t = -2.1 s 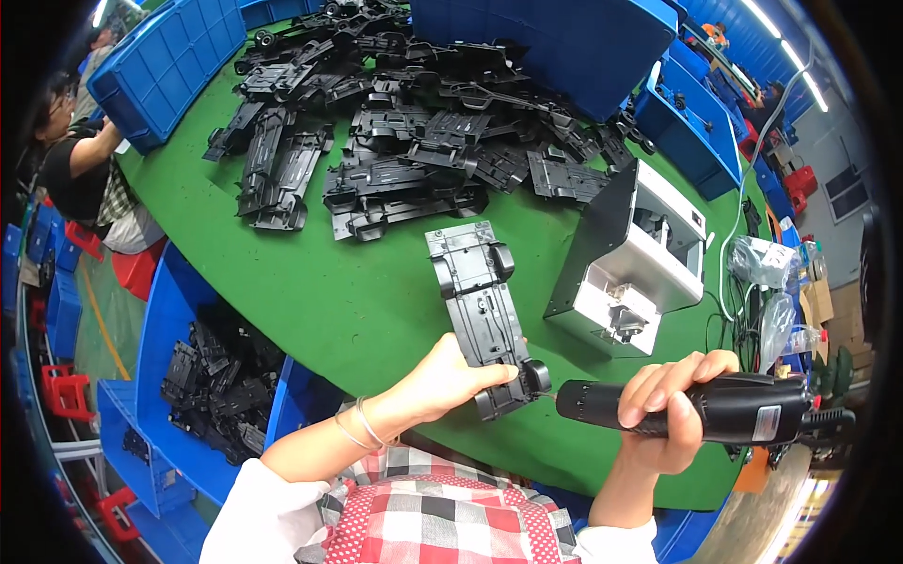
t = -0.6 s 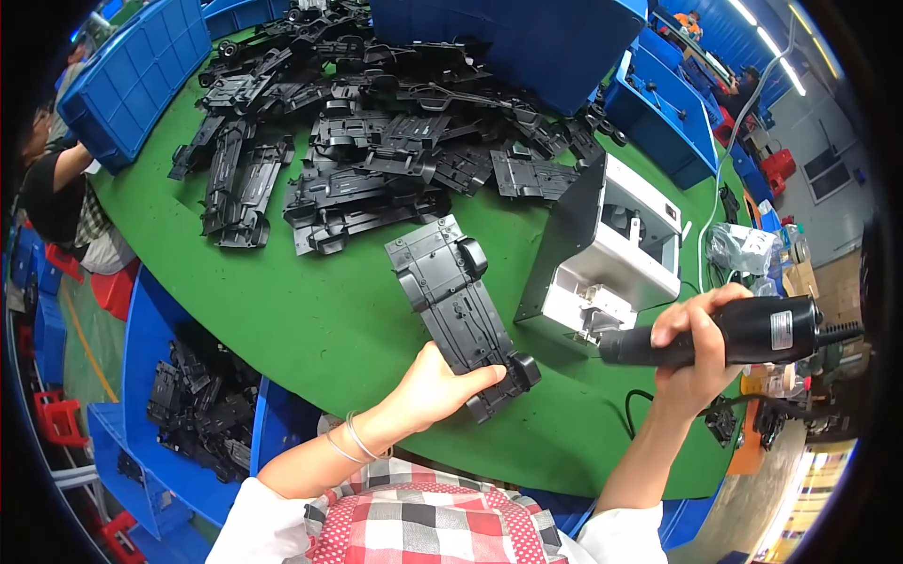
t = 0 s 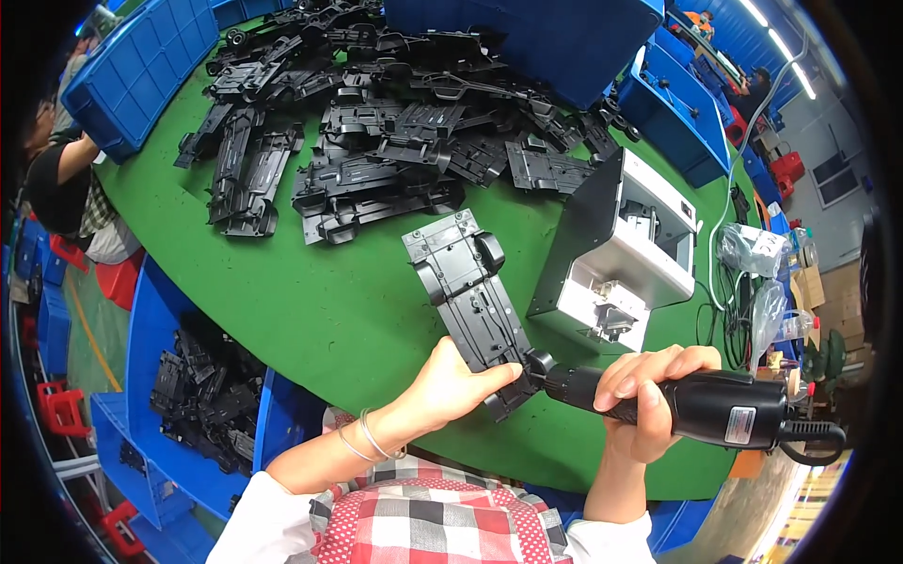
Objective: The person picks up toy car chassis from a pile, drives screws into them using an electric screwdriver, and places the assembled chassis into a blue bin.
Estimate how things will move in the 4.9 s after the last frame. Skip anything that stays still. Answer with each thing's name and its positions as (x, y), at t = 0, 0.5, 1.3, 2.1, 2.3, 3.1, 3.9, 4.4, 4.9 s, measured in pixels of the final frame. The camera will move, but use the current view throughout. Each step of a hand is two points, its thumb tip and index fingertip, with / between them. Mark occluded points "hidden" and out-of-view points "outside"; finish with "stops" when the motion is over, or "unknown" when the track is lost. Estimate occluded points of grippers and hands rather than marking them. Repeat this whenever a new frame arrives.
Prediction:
black electric screwdriver: (680, 402) (731, 376) (656, 444) hidden hidden (733, 320) (678, 400) (730, 342) (677, 406)
black toy car chassis: (231, 161) (231, 161) (231, 161) (227, 149) (229, 144) (482, 382) (487, 410) (490, 416) (487, 426)
left hand: (518, 366)/(520, 351) (509, 384)/(515, 362) (524, 375)/(521, 370) (260, 135)/(226, 125) (262, 144)/(220, 119) (510, 350)/(515, 337) (525, 377)/(530, 371) (527, 387)/(529, 382) (530, 393)/(532, 390)
right hand: (645, 381)/(680, 361) (730, 345)/(758, 332) (608, 435)/(650, 406) unknown

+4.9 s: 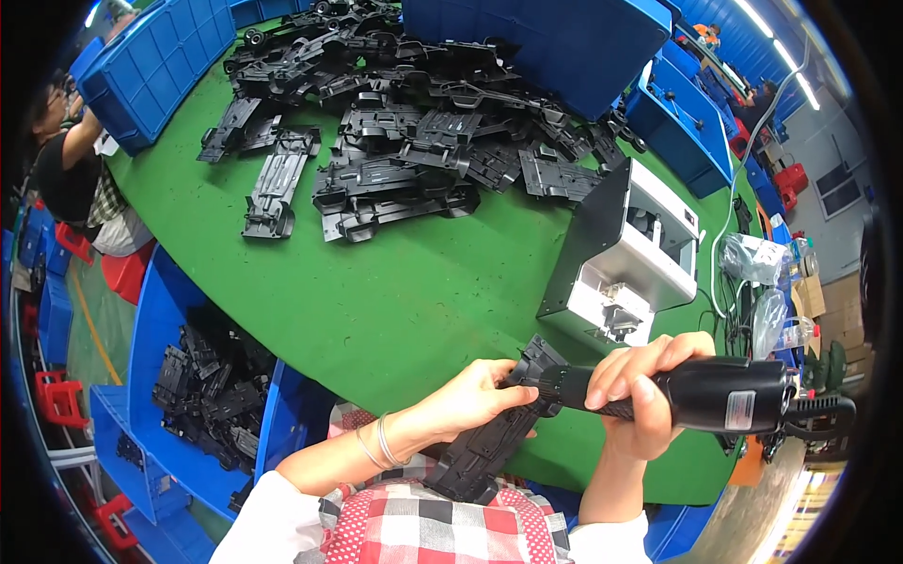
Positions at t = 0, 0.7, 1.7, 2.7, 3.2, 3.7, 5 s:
black electric screwdriver: (680, 393) (723, 345) (736, 383) (642, 451) (657, 438) hidden (701, 381)
black toy car chassis: (497, 422) (490, 373) (485, 342) (465, 337) (465, 356) hidden hidden
black toy car chassis: (281, 180) (281, 180) (281, 180) (281, 180) (281, 180) (281, 180) (501, 401)
left hand: (539, 391)/(540, 388) (491, 441)/(517, 402) (515, 405)/(523, 352) (527, 384)/(526, 345) (524, 399)/(525, 378) (331, 176)/(311, 164) (537, 369)/(533, 364)
right hand: (634, 376)/(669, 351) (709, 315)/(738, 299) (747, 364)/(764, 338) (601, 445)/(643, 421) (635, 439)/(659, 403) (688, 484)/(704, 468) (687, 360)/(715, 339)

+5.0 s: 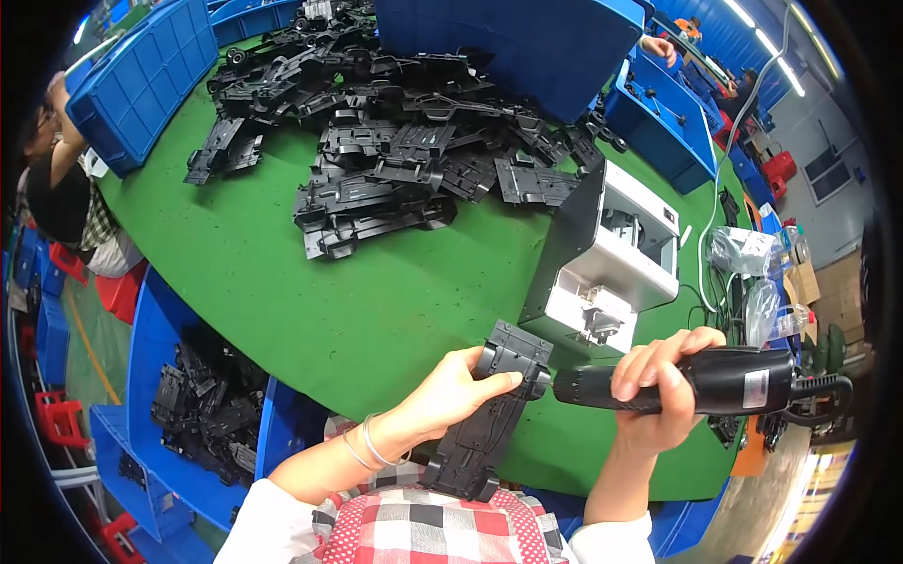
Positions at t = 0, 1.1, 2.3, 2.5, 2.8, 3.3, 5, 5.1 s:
black electric screwdriver: (684, 384) (669, 382) (670, 415) (638, 415) (645, 428) (699, 367) (738, 470) (731, 469)
black toy car chassis: (488, 409) (487, 422) (459, 337) (461, 337) (471, 349) (454, 327) hidden hidden
black toy car chassis: hidden hidden hidden hidden hidden hidden (371, 181) (358, 193)
left hand: (522, 376)/(519, 371) (520, 390)/(526, 386) (487, 380)/(496, 347) (490, 378)/(498, 345) (497, 404)/(507, 357) (494, 385)/(494, 332) (400, 186)/(372, 140) (391, 193)/(366, 145)
right hand: (668, 364)/(697, 340) (651, 364)/(681, 333) (655, 403)/(684, 366) (601, 404)/(642, 376) (612, 436)/(649, 393) (684, 341)/(709, 320) (729, 457)/(731, 451) (730, 449)/(731, 444)

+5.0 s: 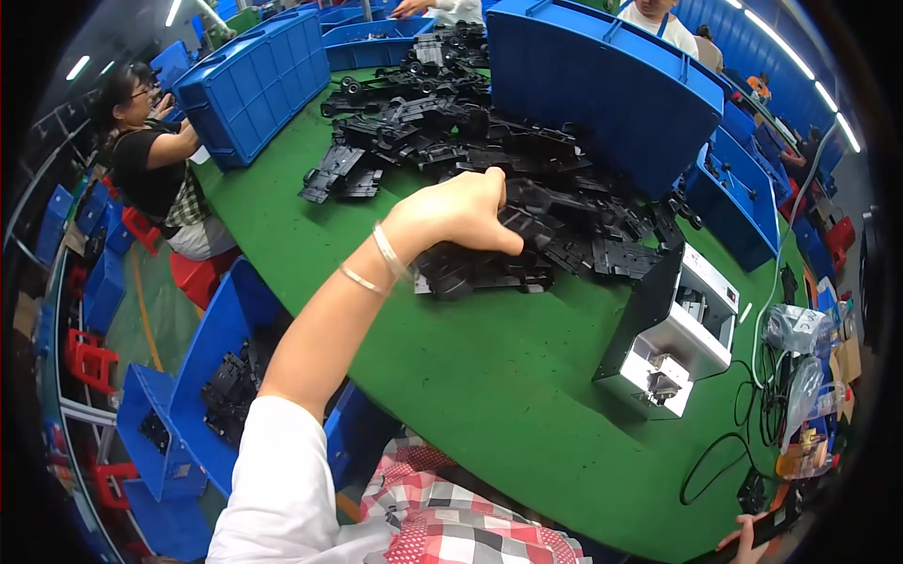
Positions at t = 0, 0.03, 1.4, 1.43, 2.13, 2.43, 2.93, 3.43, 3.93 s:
black electric screwdriver: (755, 533) (749, 530) (709, 430) (707, 435) (747, 402) (706, 428) (724, 452) (732, 444) (745, 403)
black toy car chassis: (487, 237) (476, 247) (548, 446) (547, 448) (543, 460) (542, 462) (547, 479) (539, 381) (545, 382)
left hand: (513, 246)/(489, 200) (506, 252)/(485, 204) (583, 419)/(582, 415) (583, 420)/(582, 415) (581, 435)/(586, 435) (582, 439)/(589, 437) (571, 485)/(580, 481) (551, 430)/(562, 401) (559, 435)/(565, 412)
right hand: (749, 520)/(752, 515) (752, 512)/(753, 508) (687, 412)/(716, 398) (683, 414)/(712, 402) (733, 380)/(754, 365) (688, 409)/(715, 391) (723, 469)/(743, 427) (719, 419)/(749, 404) (739, 375)/(758, 366)

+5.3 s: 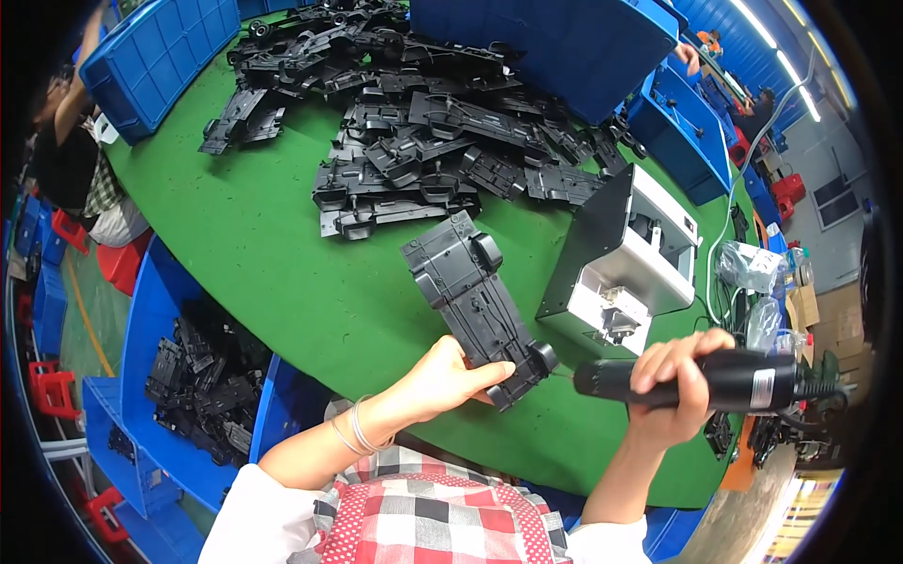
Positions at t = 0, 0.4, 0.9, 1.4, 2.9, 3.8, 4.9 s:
black electric screwdriver: (694, 381) (655, 429) (638, 419) (732, 503) (685, 414) (677, 387) (677, 418)
black toy car chassis: (477, 309) (479, 311) (585, 434) hidden hidden hidden hidden
black toy car chassis: (378, 180) (378, 180) (378, 180) (381, 173) (499, 411) (492, 420) (489, 342)
left hand: (513, 366)/(518, 358) (518, 367)/(522, 367) (551, 491)/(554, 463) (415, 175)/(414, 171) (538, 377)/(537, 372) (534, 389)/(534, 386) (506, 390)/(514, 361)
right hand: (687, 361)/(709, 336) (627, 413)/(660, 394) (606, 438)/(630, 398) (720, 494)/(734, 487) (657, 392)/(690, 378) (653, 364)/(685, 345) (660, 407)/(690, 378)

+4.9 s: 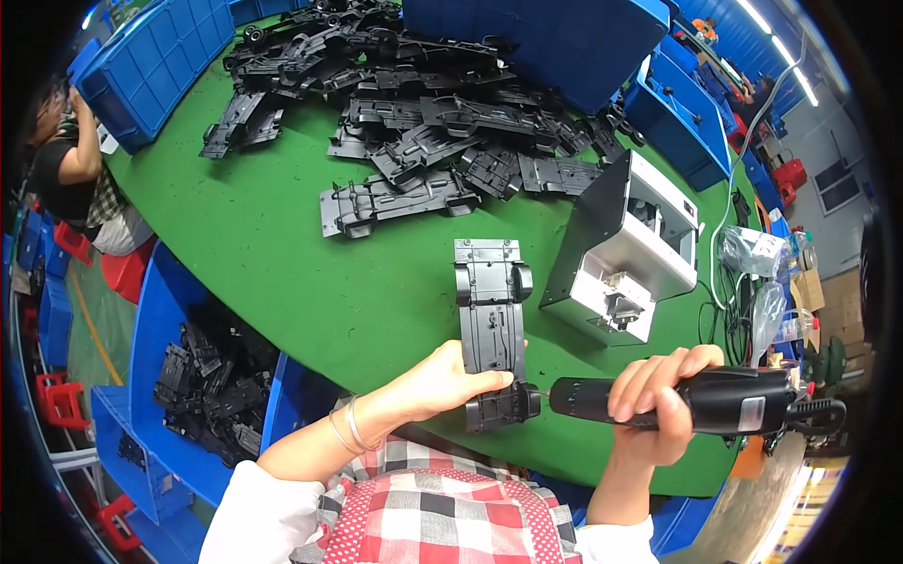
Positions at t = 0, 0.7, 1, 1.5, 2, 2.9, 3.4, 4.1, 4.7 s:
black electric screwdriver: (684, 400) (732, 385) (722, 341) (657, 410) (655, 421) (735, 448) (757, 418) (728, 334) (683, 387)
black toy car chassis: (494, 333) (486, 346) (471, 323) (471, 315) (599, 443) hidden hidden hidden hidden
black toy car chassis: (490, 117) (490, 117) (490, 117) (490, 117) (490, 117) (412, 199) (417, 255) (482, 379) (496, 395)
left hand: (513, 380)/(520, 351) (508, 407)/(525, 348) (507, 380)/(515, 350) (511, 369)/(515, 350) (562, 492)/(568, 464) (350, 143)/(356, 146) (461, 276)/(509, 244) (519, 336)/(516, 335) (533, 358)/(530, 353)
right hand: (667, 389)/(696, 360) (748, 374)/(760, 347) (712, 313)/(730, 298) (625, 400)/(659, 378) (623, 446)/(644, 406) (738, 418)/(739, 408) (776, 405)/(779, 381) (718, 306)/(737, 287) (647, 362)/(682, 345)

